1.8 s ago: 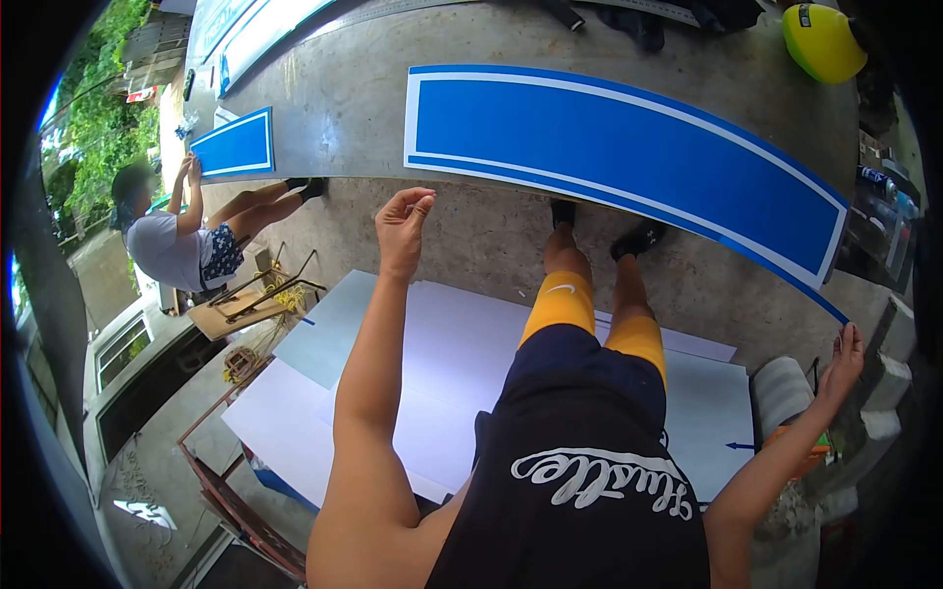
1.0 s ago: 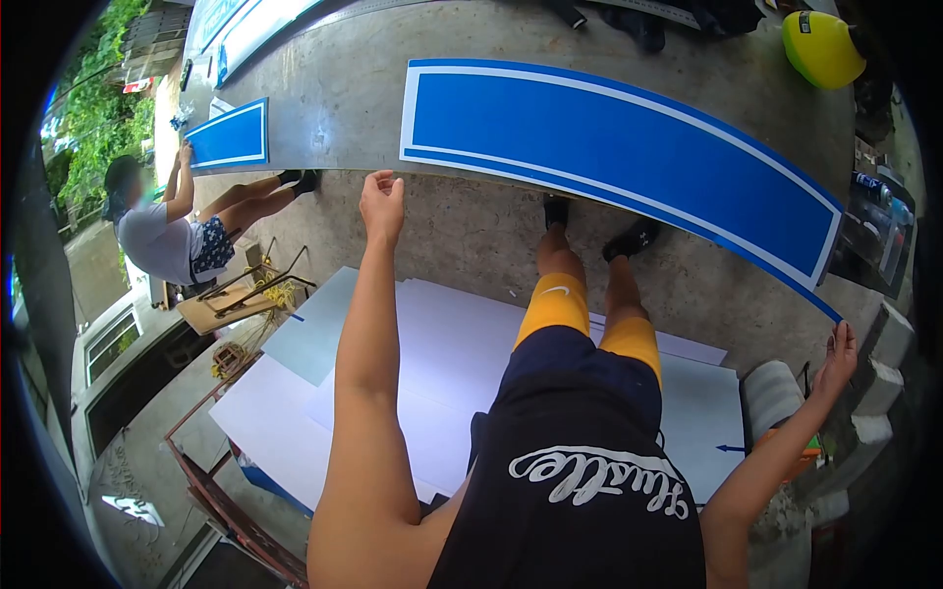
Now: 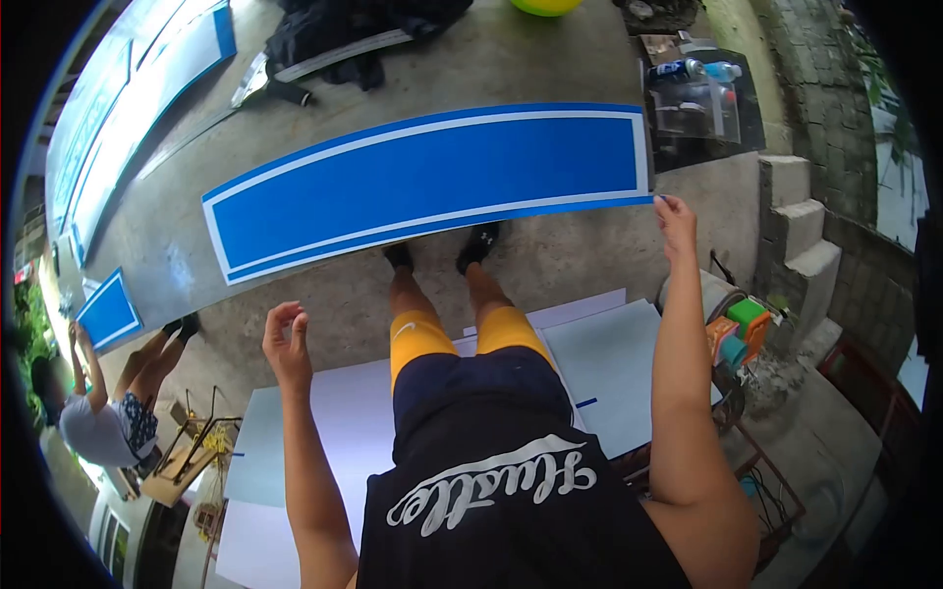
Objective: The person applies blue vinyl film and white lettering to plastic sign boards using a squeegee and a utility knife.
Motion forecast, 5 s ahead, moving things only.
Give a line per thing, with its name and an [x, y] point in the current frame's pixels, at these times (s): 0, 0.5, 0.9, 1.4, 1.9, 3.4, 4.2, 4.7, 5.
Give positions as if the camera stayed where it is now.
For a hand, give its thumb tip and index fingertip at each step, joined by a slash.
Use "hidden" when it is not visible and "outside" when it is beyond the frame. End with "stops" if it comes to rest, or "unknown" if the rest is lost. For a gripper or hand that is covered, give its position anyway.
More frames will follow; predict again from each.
long thin blue vinyl strip: [449, 224] [451, 220] [460, 236] [460, 236] [460, 236] [395, 231] [452, 215] [455, 223] [455, 224]
left hand: [303, 313]/[298, 305] [333, 316]/[317, 310] [457, 343]/[413, 325] [535, 392]/[503, 374] [448, 368]/[423, 348] [236, 280]/[225, 282] [240, 265]/[234, 273] [239, 283]/[236, 278] [239, 299]/[238, 291]
right hand: [654, 197]/[657, 197] [644, 194]/[654, 192] [573, 313]/[573, 289] [564, 396]/[570, 385] [652, 313]/[654, 313] [592, 372]/[596, 364] [601, 315]/[602, 315] [647, 202]/[656, 198] [643, 194]/[648, 193]

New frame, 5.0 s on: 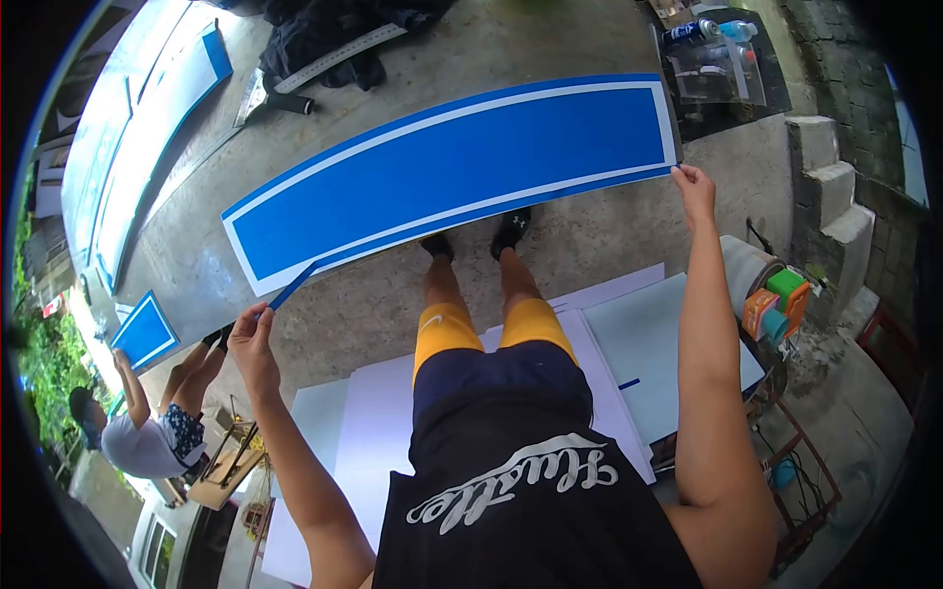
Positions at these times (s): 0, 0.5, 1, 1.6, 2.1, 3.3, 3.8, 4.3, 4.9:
long thin blue vinyl strip: [479, 214] [451, 222] [467, 245] [473, 212] [483, 213] [518, 208] [561, 195] [577, 193] [561, 196]
left hand: [266, 311]/[264, 303] [223, 406]/[219, 398] [161, 409]/[163, 414] [241, 307]/[239, 302] [251, 290]/[248, 286] [299, 221]/[281, 211] [662, 182]/[654, 170] [650, 177]/[639, 174] [586, 198]/[580, 187]
right hand: [672, 167]/[677, 165] [674, 168]/[678, 168] [675, 169]/[679, 170] [713, 185]/[717, 186] [674, 171]/[676, 171] [678, 173]/[679, 172] [680, 174]/[680, 175] [677, 174]/[680, 177] [699, 182]/[702, 180]

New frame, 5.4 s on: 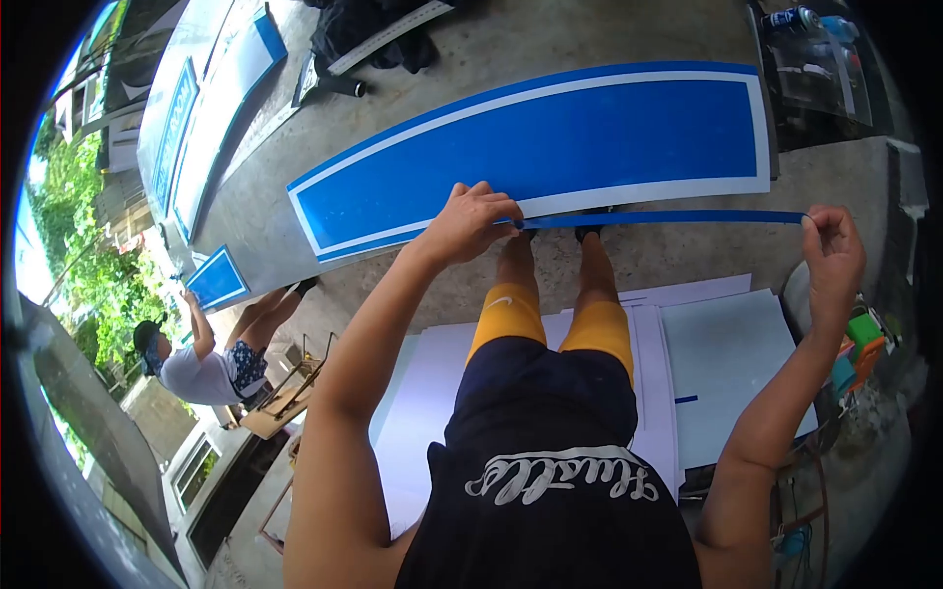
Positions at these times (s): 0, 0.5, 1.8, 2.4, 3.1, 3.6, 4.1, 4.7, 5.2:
long thin blue vinyl strip: [539, 222] [513, 226] [419, 264] [466, 240] [569, 208] [569, 205] [572, 203] [599, 204] [649, 201]
left hand: [513, 234]/[516, 223] [503, 235]/[507, 222] [347, 257]/[349, 254] [321, 266]/[322, 263] [325, 256]/[326, 260] [324, 254]/[320, 258] [325, 255]/[316, 255] [743, 197]/[746, 167] [748, 192]/[734, 188]
right hand: [806, 223]/[813, 223] [871, 300]/[883, 280] unknown

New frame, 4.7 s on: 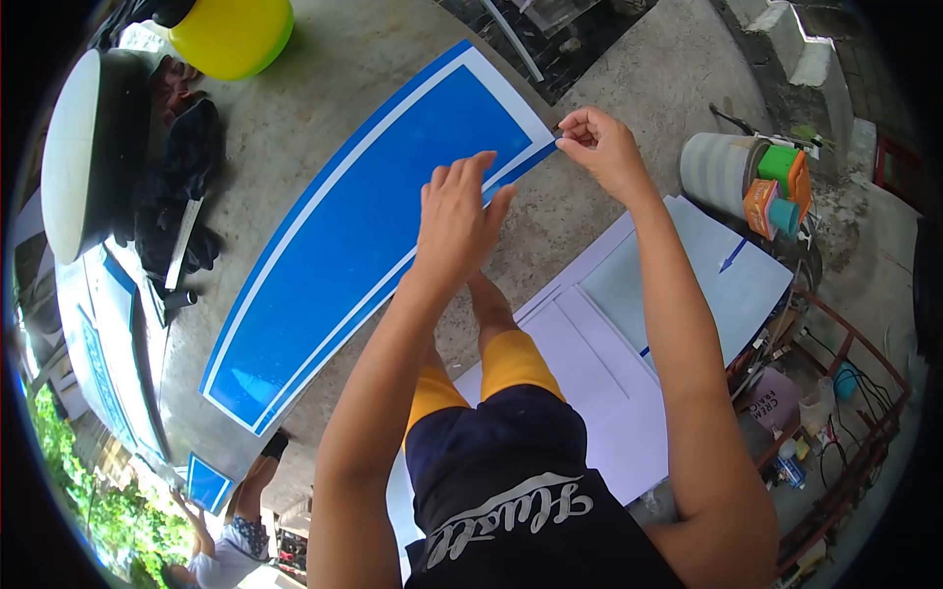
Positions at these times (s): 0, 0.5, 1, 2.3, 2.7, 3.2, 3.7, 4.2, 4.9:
long thin blue vinyl strip: [389, 290] [418, 264] [430, 253] [436, 246] [436, 246] [430, 251] [428, 252] [416, 265] [405, 275]
left hand: [506, 188]/[493, 155] [527, 167]/[513, 173] [529, 168]/[514, 173] [540, 157]/[522, 163] [540, 156]/[525, 162] [540, 156]/[524, 161] [539, 159]/[521, 167] [494, 191]/[477, 197] [490, 197]/[472, 199]

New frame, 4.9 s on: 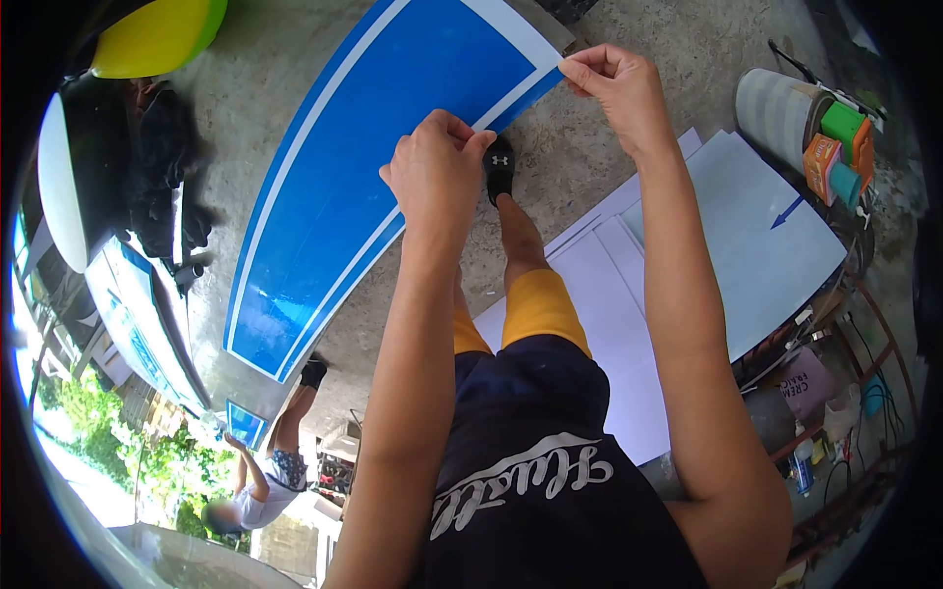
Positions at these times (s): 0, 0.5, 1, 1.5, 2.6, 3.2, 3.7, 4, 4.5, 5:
long thin blue vinyl strip: [383, 241] [378, 249] [379, 249] [378, 250] [379, 246] [375, 248] [363, 265] [356, 271] [360, 274] [357, 280]
left hand: [485, 140]/[463, 143] [487, 141]/[461, 142] [485, 139]/[461, 141] [484, 140]/[461, 142] [483, 138]/[466, 144] [486, 140]/[463, 144] [445, 175]/[433, 181] [410, 207]/[401, 213] [384, 242]/[373, 248] [387, 241]/[374, 248]
right hand: [560, 66]/[566, 65] [561, 65]/[565, 65] [562, 64]/[566, 64] [561, 65]/[566, 64] [544, 71]/[562, 67] [528, 79]/[535, 92] [486, 118]/[500, 134] stops

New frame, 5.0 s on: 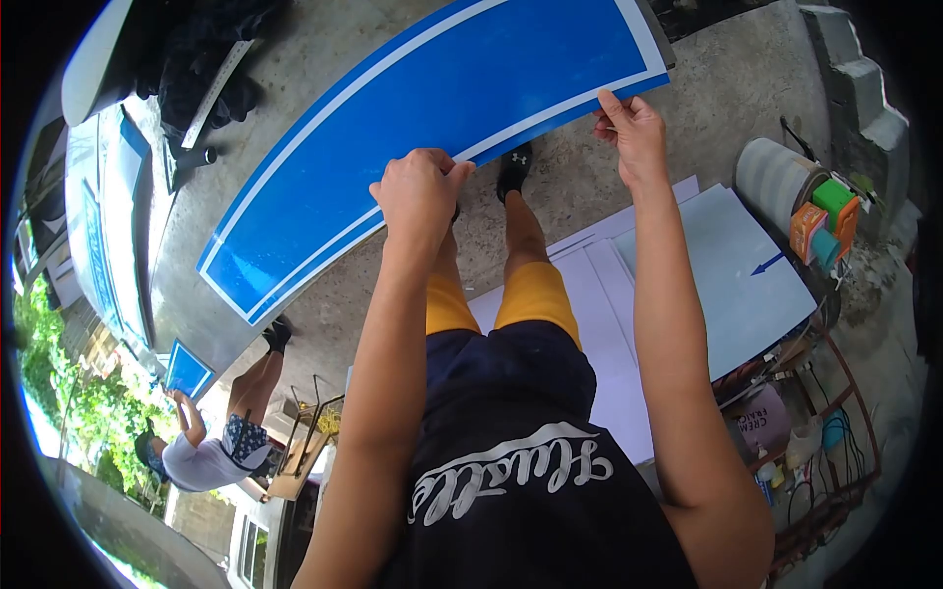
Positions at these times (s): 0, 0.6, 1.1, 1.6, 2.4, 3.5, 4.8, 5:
long thin blue vinyl strip: [418, 200] [413, 203] [412, 203] [408, 203] [398, 206] [391, 214] [416, 197] [415, 198]
left hand: [468, 168]/[446, 173] [468, 168]/[445, 172] [469, 172]/[449, 173] [468, 168]/[444, 171] [467, 171]/[445, 170] [465, 171]/[445, 170] [518, 146]/[503, 145] [510, 151]/[499, 144]
right hand: [601, 91]/[603, 105] [600, 91]/[600, 108] [527, 126]/[534, 146] [533, 123]/[537, 148] [554, 111]/[556, 133] [527, 126]/[525, 151] [548, 125]/[544, 135] [549, 125]/[545, 134]

